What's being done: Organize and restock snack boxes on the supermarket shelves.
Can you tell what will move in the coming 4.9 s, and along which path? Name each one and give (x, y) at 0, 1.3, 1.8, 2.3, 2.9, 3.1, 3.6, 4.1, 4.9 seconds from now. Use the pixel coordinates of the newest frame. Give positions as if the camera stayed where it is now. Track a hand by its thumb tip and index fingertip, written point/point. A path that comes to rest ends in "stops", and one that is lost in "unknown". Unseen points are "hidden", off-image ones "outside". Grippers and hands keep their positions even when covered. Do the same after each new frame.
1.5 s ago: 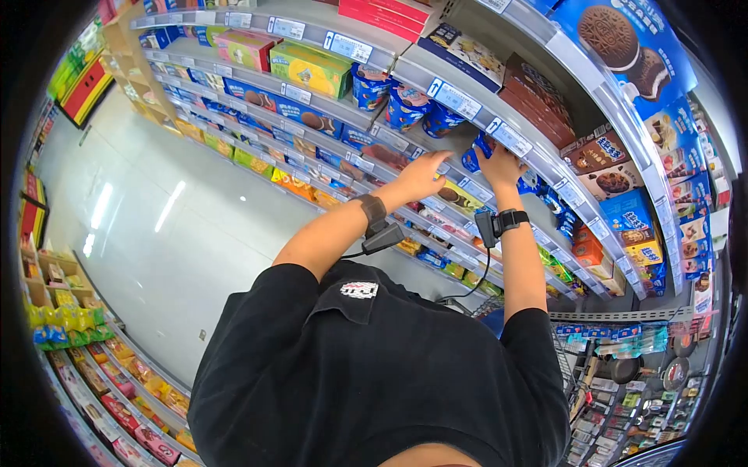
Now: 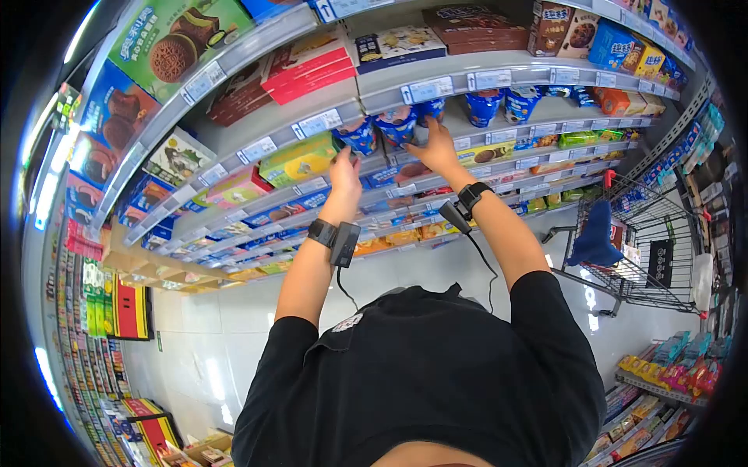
blue mini Oreo cup: (356, 137) (370, 132) (370, 133) (371, 132) (377, 132) (379, 131) (392, 128) stops
blue mini Oreo cup: (396, 126) (396, 126) (396, 126) (396, 126) (396, 126) (400, 121) (418, 113) (433, 111) (427, 106)
left hand: (348, 147)/(344, 145) (361, 121)/(366, 122) (361, 121)/(363, 120) (362, 123)/(365, 119) (367, 120)/(370, 122) (367, 118)/(372, 121) (382, 115)/(388, 115) (364, 111)/(365, 121) (365, 102)/(373, 102)
right hand: (408, 147)/(428, 117) (420, 138)/(435, 116) (431, 114)/(450, 101) (426, 110)/(442, 96) (428, 117)/(448, 100) (416, 125)/(432, 97) (419, 119)/(443, 92) (434, 121)/(461, 100) (436, 122)/(463, 101)

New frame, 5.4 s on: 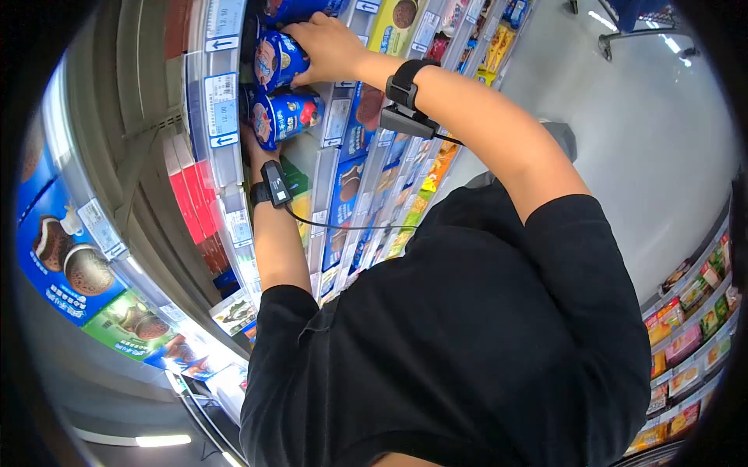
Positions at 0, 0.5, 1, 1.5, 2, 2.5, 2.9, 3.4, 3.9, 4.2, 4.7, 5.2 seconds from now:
blue mini Oreo cup: (279, 61) (279, 59) (281, 62) (287, 66) (296, 73) (291, 69) (290, 79) (286, 117) (286, 106) (288, 94) (283, 116) (291, 121)
left hand: (234, 119)/(255, 104) (234, 105)/(253, 90) (257, 125)/(264, 123) (260, 125)/(268, 120) (285, 128)/(261, 135) (284, 116)/(265, 128) (282, 110)/(270, 122) (267, 146)/(282, 137) (251, 151)/(268, 132) (263, 137)/(274, 118) (259, 143)/(267, 127) (260, 143)/(262, 138)
right hand: (296, 77)/(284, 30) (296, 79)/(288, 33) (292, 81)/(283, 33) (295, 87)/(283, 39) (303, 89)/(271, 49) (302, 86)/(265, 48) (300, 99)/(272, 56) (296, 138)/(272, 96) (289, 128)/(267, 83) (291, 120)/(270, 77) (291, 138)/(265, 96) (293, 89)/(254, 76)

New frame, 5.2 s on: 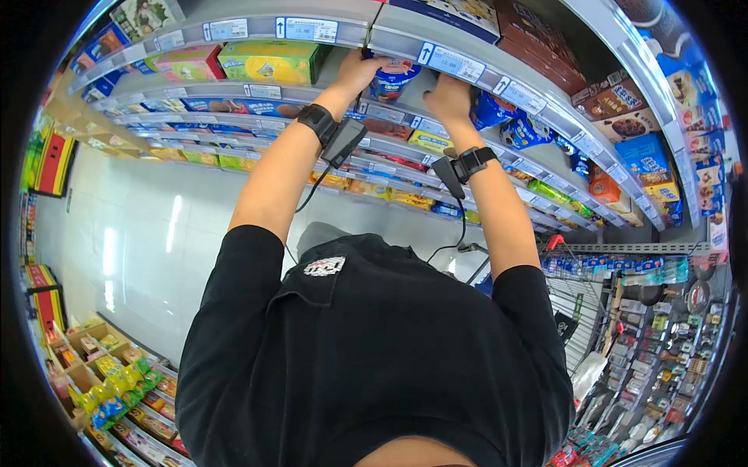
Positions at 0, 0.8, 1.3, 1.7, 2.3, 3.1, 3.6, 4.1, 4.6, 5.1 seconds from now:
blue mini Oreo cup: (393, 79) (405, 69) (403, 69) (386, 72) stops
blue mini Oreo cup: (450, 83) (441, 79) (430, 78) (437, 82) (445, 89) hidden hidden hidden hidden hidden
blue mini Oreo cup: (491, 112) hidden hidden hidden (483, 112) (458, 94) (458, 101) (459, 101) (457, 102) (469, 105)
blue and white mini Oreo cup: (526, 131) (526, 131) (526, 131) (526, 131) (526, 131) (526, 131) (526, 131) (540, 133) (521, 116) (502, 111)
left hand: (388, 59)/(383, 53) (402, 83)/(400, 67) (398, 84)/(397, 66) (420, 88)/(427, 65) (453, 74)/(457, 59) (445, 63)/(450, 51) (441, 109)/(465, 75) (464, 112)/(475, 81) (463, 114)/(477, 80) (473, 119)/(496, 87)
right hand: (424, 89)/(444, 62) (440, 59)/(446, 41) (432, 58)/(438, 41) (442, 82)/(455, 54) (482, 107)/(505, 87) (455, 107)/(479, 83) (463, 122)/(493, 100) (525, 133)/(567, 146) (510, 125)/(548, 132) (491, 123)/(532, 120)

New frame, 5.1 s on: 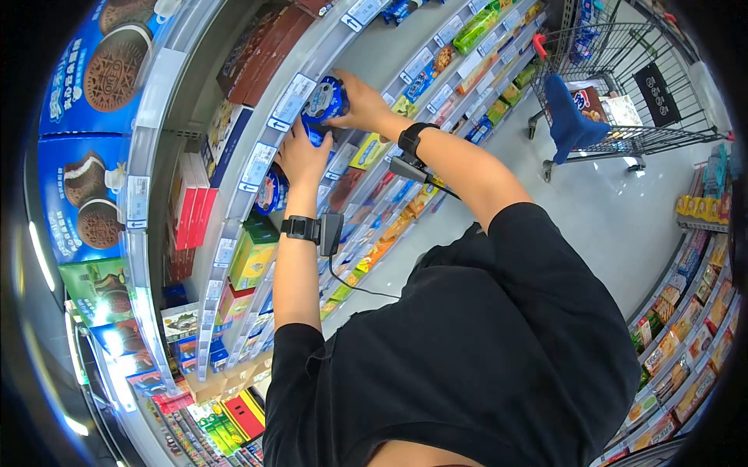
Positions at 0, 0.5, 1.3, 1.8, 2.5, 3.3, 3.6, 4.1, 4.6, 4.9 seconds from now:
blue mini Oreo cup: (316, 134) (322, 137) (304, 151) stops
left hand: (327, 136)/(294, 110) (335, 138)/(307, 110) (459, 284)/(458, 283) (420, 135)/(423, 131) (399, 53)/(393, 50) (386, 51)/(383, 52) (377, 45)/(370, 47) (365, 50)/(345, 50) (339, 44)/(327, 48) (333, 42)/(323, 46)
right hand: (329, 123)/(336, 72) (340, 126)/(344, 80) (476, 254)/(481, 242) (369, 71)/(364, 63) unknown

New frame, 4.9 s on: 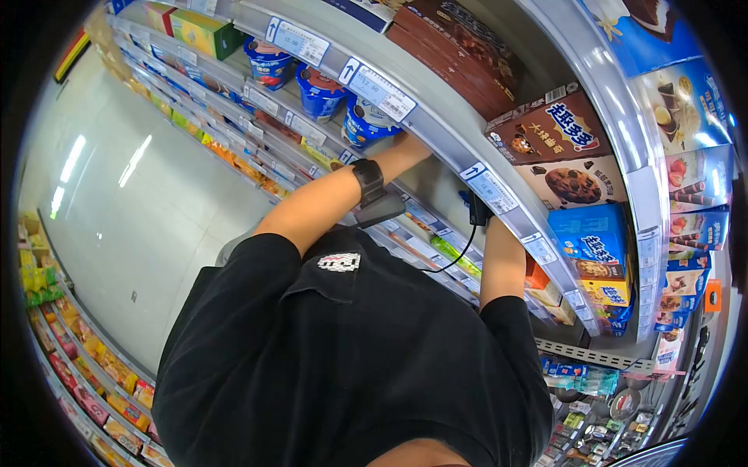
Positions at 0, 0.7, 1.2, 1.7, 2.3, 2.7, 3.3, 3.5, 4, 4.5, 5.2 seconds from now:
blue and pink Oreo cake box: hidden (463, 194) (450, 224) (290, 264) (287, 342) (366, 402) (400, 417) (410, 430) (412, 451) (397, 451) (321, 448)
left hand: (456, 131)/(453, 116) (434, 202)/(424, 143) (374, 245)/(394, 180) (215, 261)/(226, 198) (234, 318)/(242, 286) (322, 401)/(342, 378) (360, 429)/(386, 420) (365, 434)/(389, 421) (351, 463)/(374, 434) (354, 452)/(371, 428) (266, 427)/(273, 409)

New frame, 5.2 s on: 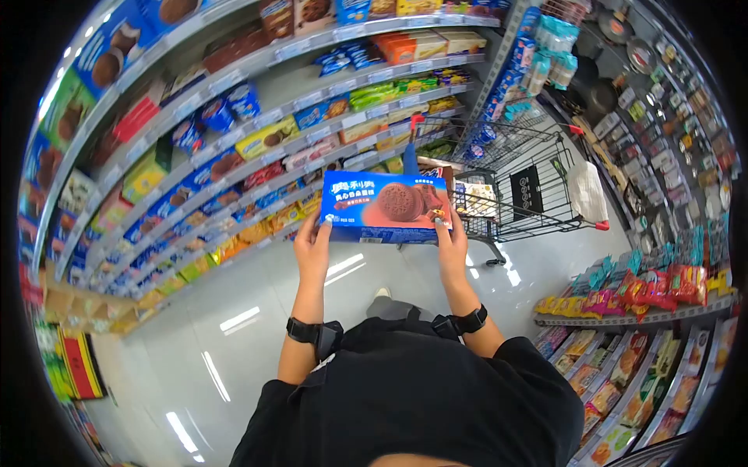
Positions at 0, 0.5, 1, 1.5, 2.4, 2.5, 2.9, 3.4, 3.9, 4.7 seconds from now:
blue and pink Oreo cake box: (386, 205) (374, 271) (410, 272) (470, 189) (284, 285) (282, 289) (299, 297) (317, 300) (334, 306) (306, 293)
left hand: (330, 223)/(322, 208) (310, 321)/(290, 277) (359, 314)/(330, 269) (447, 235)/(407, 189) (255, 344)/(216, 310) (251, 349)/(214, 314) (279, 349)/(233, 313) (297, 344)/(250, 311) (314, 359)/(267, 315) (268, 336)/(241, 308)
right hand: (438, 222)/(448, 203) (442, 292)/(459, 244) (473, 280)/(476, 247) (511, 198)/(504, 177) (362, 266)/(355, 246) (361, 268)/(355, 242) (365, 275)/(362, 243) (372, 277)/(370, 262) (394, 271)/(382, 272) (358, 292)/(360, 250)

